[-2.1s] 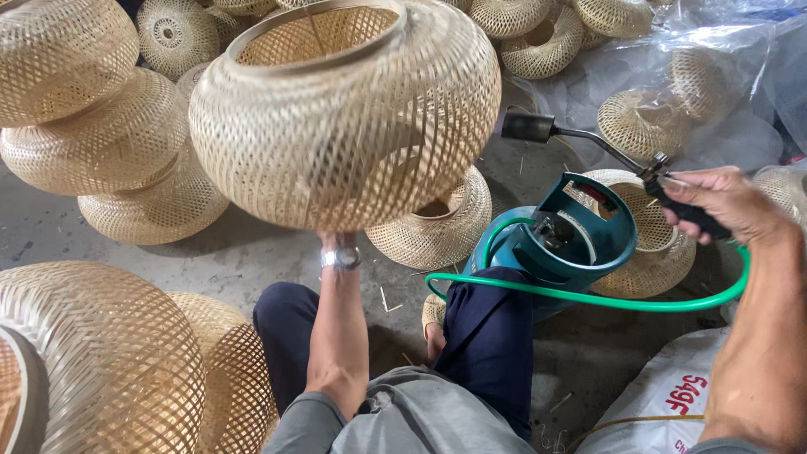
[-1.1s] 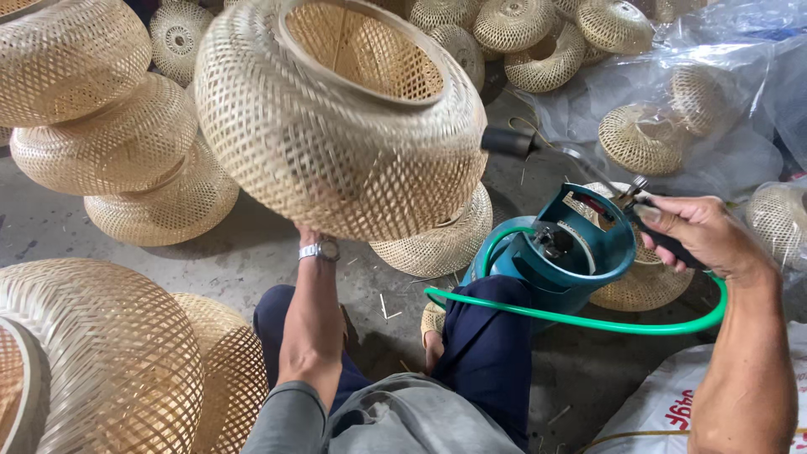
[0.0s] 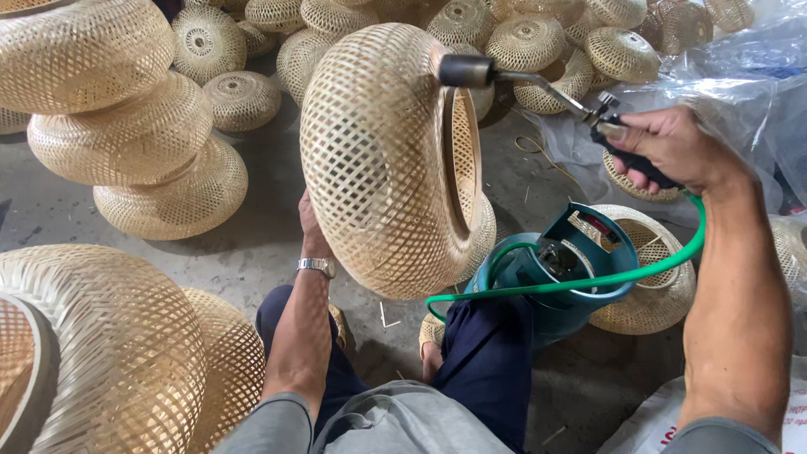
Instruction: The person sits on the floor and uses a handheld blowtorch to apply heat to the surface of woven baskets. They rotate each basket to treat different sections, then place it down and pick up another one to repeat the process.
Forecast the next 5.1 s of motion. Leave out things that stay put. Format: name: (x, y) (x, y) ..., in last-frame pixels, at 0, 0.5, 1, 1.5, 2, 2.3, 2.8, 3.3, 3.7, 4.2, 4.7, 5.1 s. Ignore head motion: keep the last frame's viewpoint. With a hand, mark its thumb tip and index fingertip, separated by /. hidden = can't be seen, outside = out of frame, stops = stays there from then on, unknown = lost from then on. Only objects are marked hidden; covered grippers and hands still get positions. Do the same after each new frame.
round woven bamboo basket: (391, 160) (369, 135) (352, 130) (343, 146) (366, 159) (373, 170) (339, 139) (347, 135) (347, 141) (311, 168) (270, 203) (285, 192)
blowtorch with green hose: (586, 113) (573, 188) (596, 219) (604, 206) (604, 151) (614, 119) (606, 212) (569, 188) (531, 219) (525, 184) (456, 176) (463, 181)
left hand: (320, 183)/(332, 172) (312, 164)/(317, 145) (296, 167)/(300, 151) (277, 183)/(302, 169) (277, 203)/(309, 196) (286, 202)/(312, 197) (284, 183)/(308, 170) (284, 158)/(287, 137) (292, 157)/(289, 141) (289, 169)/(278, 157) (269, 201)/(252, 202) (310, 204)/(289, 198)
right hand: (616, 135)/(604, 147) (616, 219)/(619, 229) (629, 245)/(626, 261) (629, 225)/(619, 234) (632, 175)/(620, 186) (642, 143)/(631, 156) (629, 225)/(623, 239) (593, 220)/(583, 225) (553, 240)/(549, 251) (531, 219)/(526, 222) (463, 201)/(461, 206) (468, 208)/(464, 214)

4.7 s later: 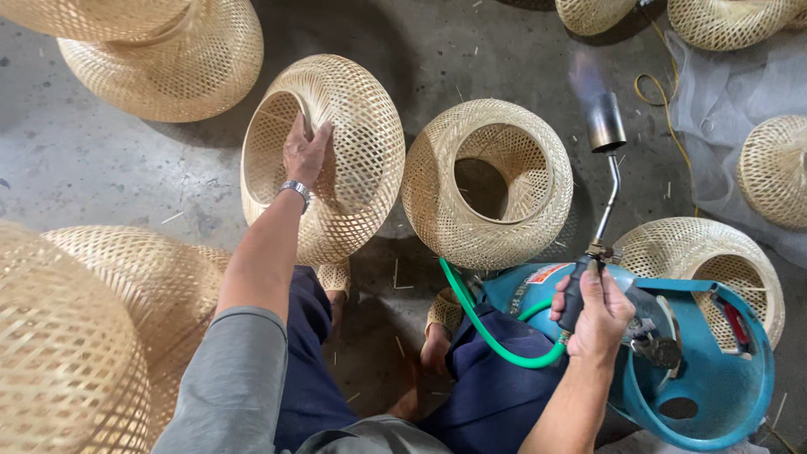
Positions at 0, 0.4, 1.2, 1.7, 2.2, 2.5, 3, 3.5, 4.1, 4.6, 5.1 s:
round woven bamboo basket: (323, 158) (347, 147) (363, 172) (365, 162) stops
blowtorch with green hose: (601, 227) (602, 223) (610, 216) (606, 226) (524, 251) (547, 268) (558, 279) (591, 250) (640, 221) (641, 215) (648, 194)
left hand: (330, 123)/(309, 113) (382, 133)/(359, 113) (416, 203)/(409, 172) (489, 252)/(497, 231) (464, 288)/(461, 275) (452, 256)/(443, 240) (465, 224)/(461, 207) (473, 212)/(472, 192) (472, 205)/(472, 183) stops
right hand: (592, 271)/(581, 270) (588, 267)/(576, 268) (589, 256)/(583, 255) (577, 256)/(572, 259) (522, 277)/(525, 285) (539, 291)/(542, 301) (554, 300)/(553, 310) (579, 264)/(579, 283) (624, 232)/(625, 248) (631, 226)/(633, 238) (641, 204)/(645, 215)

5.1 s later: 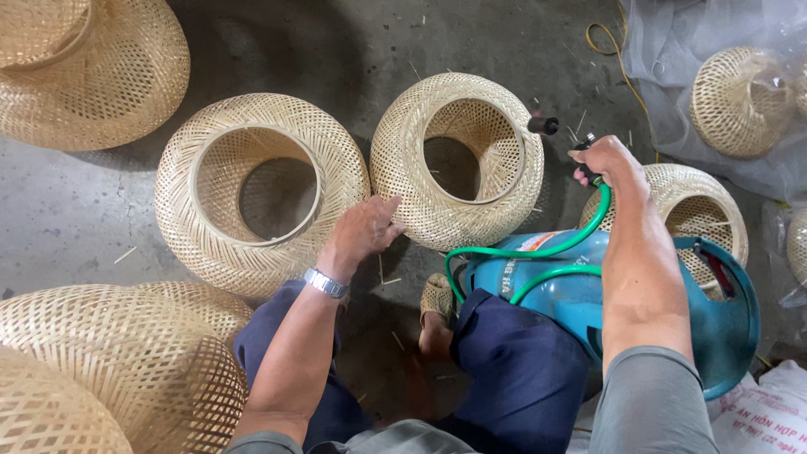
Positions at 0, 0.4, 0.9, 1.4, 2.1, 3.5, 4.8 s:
blowtorch with green hose: (576, 143) (569, 124) (564, 108) (537, 87) (508, 81) (433, 157) (504, 282)
left hand: (404, 228)/(397, 200) (407, 230)/(400, 201) (406, 231)/(400, 199) (407, 233)/(400, 202) (409, 232)/(401, 196) (390, 225)/(375, 205) (378, 219)/(371, 191)
right hand: (571, 155)/(577, 166) (561, 134)/(569, 145) (559, 120)/(565, 130) (533, 96)/(537, 104) (509, 92)/(516, 98) (441, 181)/(453, 181) (492, 302)/(491, 308)

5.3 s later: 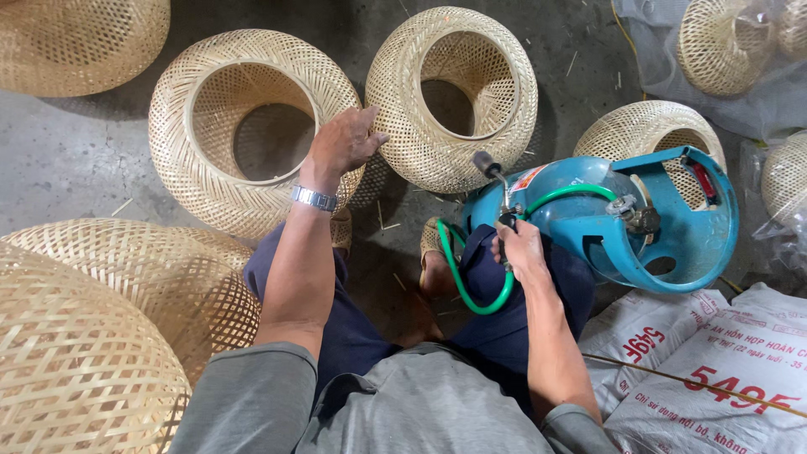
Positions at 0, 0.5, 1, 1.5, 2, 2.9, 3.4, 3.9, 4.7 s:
round woven bamboo basket: (451, 100) (451, 100) (451, 100) (451, 100) (430, 107) outside (460, 24) (443, 100) (450, 63)
blowtorch with green hose: (506, 207) (545, 143) (479, 66) (566, 50) (563, 39) (567, 124) (668, 187) (624, 264) (649, 305)
left hand: (385, 137)/(376, 105) (389, 140)/(378, 111) (391, 147)/(381, 122) (426, 62)/(434, 79) (397, 46)/(409, 47) outside outside (410, 13)/(426, 24) (431, 84)/(450, 84)
right hand: (498, 223)/(497, 230) (529, 152)/(529, 162) (477, 92)/(477, 100) (537, 88)/(536, 87) (534, 79)/(538, 75) (554, 167)/(562, 148) (634, 251)/(643, 221) (623, 322)/(626, 286) (639, 363)/(654, 317)

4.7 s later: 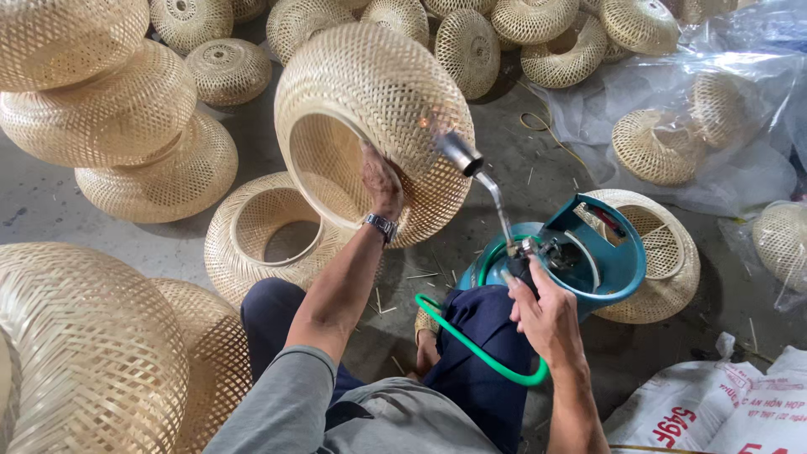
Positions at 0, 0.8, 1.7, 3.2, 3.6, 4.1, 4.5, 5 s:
round woven bamboo basket: (375, 134) (366, 139) (363, 120) (408, 175) (398, 199) (373, 203) (364, 202) (341, 173)
blowtorch with green hose: (508, 236) (514, 238) (493, 237) (639, 135) (673, 139) (673, 146) (663, 138) (661, 148)
left hand: (364, 144)/(384, 150) (362, 128)/(372, 128) (363, 154)/(377, 156) (346, 201)/(360, 214) (307, 199)/(328, 204) (313, 198)/(329, 200) (306, 221)/(321, 221) (304, 229)/(318, 229)
right hand: (515, 281)/(525, 251) (520, 284)/(522, 267) (502, 281)/(518, 247) (677, 182)/(670, 155) (723, 172)/(705, 156) (723, 175)/(706, 162) (710, 166)/(694, 152) (706, 177)/(689, 165)

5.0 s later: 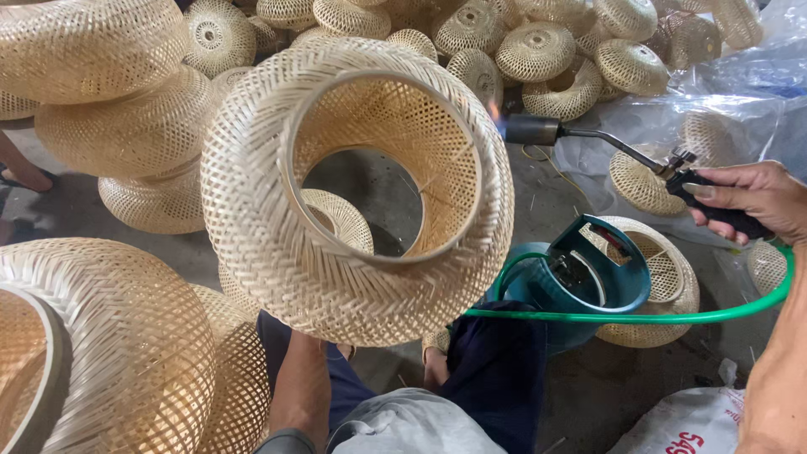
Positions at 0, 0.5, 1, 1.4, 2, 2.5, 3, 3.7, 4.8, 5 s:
round woven bamboo basket: (357, 190) (352, 175) (343, 137) (354, 130) (365, 140) (362, 132) (360, 131) (370, 136) (407, 215) (407, 223)
blowtorch with green hose: (656, 166) (640, 178) (624, 212) (577, 237) (548, 240) (549, 212) (545, 199) (549, 194) (668, 158) (669, 164)
left hand: (320, 243)/(334, 243) (328, 231)/(340, 229) (315, 202)/(322, 196) (304, 183)/(311, 179) (301, 175)/(307, 156) (301, 169)/(298, 152) (315, 162)/(304, 144) (327, 167)/(322, 147) (329, 190)/(349, 176) (324, 194)/(341, 178)
right hand: (699, 192)/(683, 182) (680, 202)/(664, 190) (655, 247)/(637, 238) (618, 265)/(603, 243) (579, 269)/(568, 245) (573, 253)/(567, 232) (562, 245)/(562, 217) (572, 239)/(570, 209) (710, 184)/(691, 175) (718, 191)/(696, 184)

